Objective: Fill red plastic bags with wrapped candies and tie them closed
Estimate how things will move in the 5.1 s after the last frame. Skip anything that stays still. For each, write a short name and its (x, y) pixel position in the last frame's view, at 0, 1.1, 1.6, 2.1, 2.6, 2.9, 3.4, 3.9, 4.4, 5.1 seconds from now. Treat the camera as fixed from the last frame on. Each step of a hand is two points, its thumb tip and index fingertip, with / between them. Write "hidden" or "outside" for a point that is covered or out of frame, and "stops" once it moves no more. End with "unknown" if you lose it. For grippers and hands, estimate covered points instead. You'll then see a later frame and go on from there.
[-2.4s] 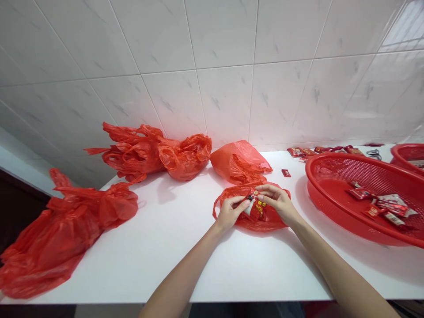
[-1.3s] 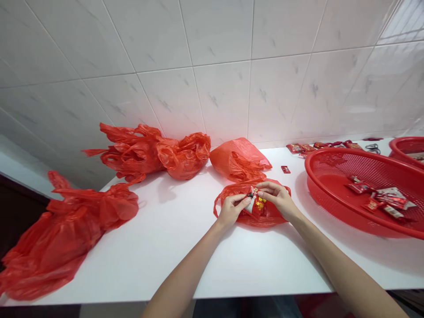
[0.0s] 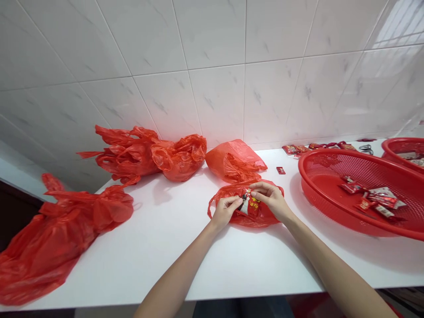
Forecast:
left hand: (244, 199)/(245, 209) (226, 197)/(232, 194) (222, 201)/(224, 189) (222, 202)/(215, 189) (215, 198)/(217, 187) (216, 193)/(218, 185) (215, 191)/(216, 184) (217, 191)/(219, 185) stops
right hand: (250, 193)/(249, 189) (258, 189)/(255, 189) (266, 188)/(268, 176) (272, 188)/(282, 194) (270, 180)/(275, 189) (271, 179)/(276, 188) (269, 179)/(275, 189) stops

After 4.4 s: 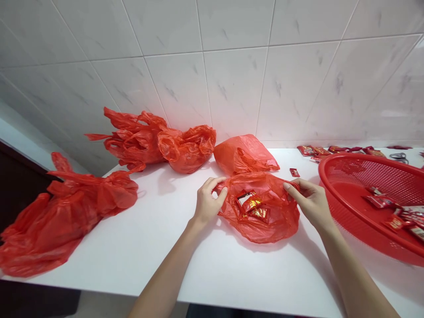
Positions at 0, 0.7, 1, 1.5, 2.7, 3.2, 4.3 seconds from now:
red plastic bag filled with candies: (258, 208) (258, 208) (258, 208) (258, 206) (252, 209) (258, 197) (264, 199)
left hand: (223, 188)/(227, 182) (224, 188)/(228, 182) (225, 188)/(229, 182) (223, 187)/(222, 174) (280, 142)/(285, 98) (273, 130)/(279, 112) (236, 196)/(236, 181)
right hand: (283, 183)/(288, 195) (284, 183)/(289, 194) (283, 184)/(287, 195) (292, 180)/(292, 189) (257, 112)/(258, 137) (268, 155)/(260, 129) (298, 163)/(290, 172)

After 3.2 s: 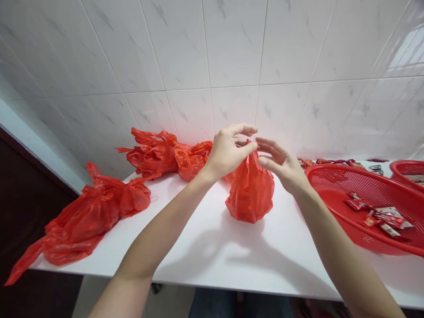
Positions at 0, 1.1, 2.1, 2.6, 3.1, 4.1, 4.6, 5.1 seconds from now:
red plastic bag filled with candies: (250, 188) (258, 197) (247, 213) (246, 222) (245, 228) (243, 223) stops
left hand: (258, 145)/(261, 135) (236, 195)/(236, 183) (247, 183)/(244, 184) (250, 193)/(255, 187) (248, 197)/(251, 189) (248, 203)/(242, 203) (245, 206)/(248, 196) (246, 210)/(249, 207)
right hand: (254, 160)/(250, 144) (280, 168)/(276, 175) (263, 180)/(259, 190) (250, 201)/(247, 201) (250, 210)/(249, 209) (253, 202)/(249, 196) (252, 200)/(248, 190) (250, 201)/(248, 190)

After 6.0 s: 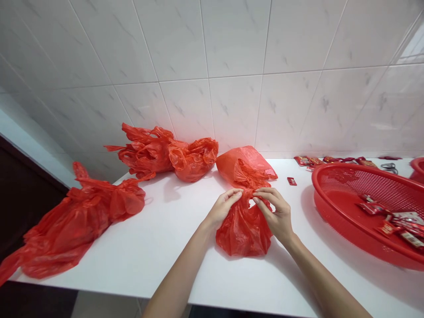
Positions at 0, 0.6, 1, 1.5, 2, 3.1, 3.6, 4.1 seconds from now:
red plastic bag filled with candies: (244, 228) (237, 206) (226, 203) (223, 208) (232, 216) (245, 230) (247, 228) (232, 204)
left hand: (244, 192)/(244, 193) (215, 183)/(208, 174) (207, 182)/(200, 176) (210, 182)/(206, 176) (249, 203)/(248, 195) (239, 199)/(239, 181) (250, 202)/(256, 202) (226, 183)/(226, 192)
right hand: (256, 197)/(252, 197) (259, 197)/(258, 203) (254, 200)/(255, 211) (256, 196)/(255, 201) (251, 199)/(249, 199) (244, 217)/(238, 218) (242, 211)/(240, 215) (242, 206)/(240, 203)

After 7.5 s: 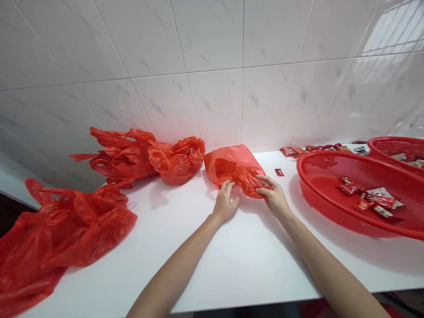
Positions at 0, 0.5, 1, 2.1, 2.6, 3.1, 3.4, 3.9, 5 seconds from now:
left hand: (239, 196)/(239, 187) (231, 188)/(229, 182) (226, 196)/(224, 195) (244, 210)/(249, 215) (249, 208)/(254, 198) (246, 201)/(247, 188) (244, 200)/(252, 190) (243, 197)/(243, 189) (236, 196)/(238, 209)
right hand: (256, 190)/(255, 178) (260, 195)/(256, 177) (270, 183)/(270, 177) (251, 192)/(250, 194) (263, 178)/(263, 182) (265, 178)/(266, 182) (262, 179)/(263, 184) (257, 183)/(259, 188) (274, 173)/(276, 175)

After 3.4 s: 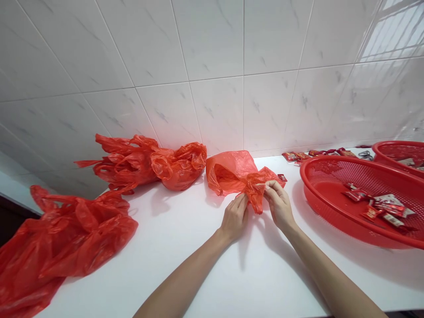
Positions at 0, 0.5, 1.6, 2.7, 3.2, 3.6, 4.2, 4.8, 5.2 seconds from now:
empty translucent red plastic bag: (240, 176) (237, 176) (238, 180) (239, 184) stops
left hand: (246, 206)/(254, 196) (245, 203)/(245, 195) (238, 202)/(239, 216) (228, 206)/(234, 208) (232, 205)/(237, 201) (231, 209)/(235, 203) (236, 208)/(238, 201) (233, 210)/(235, 204) (232, 206)/(232, 203)
right hand: (264, 186)/(266, 190) (260, 190)/(262, 194) (277, 179)/(278, 181) (265, 201)/(259, 197) (256, 203)/(259, 212) (262, 212)/(261, 201) (260, 212)/(264, 208) (265, 208)/(261, 200) (264, 212)/(264, 211)

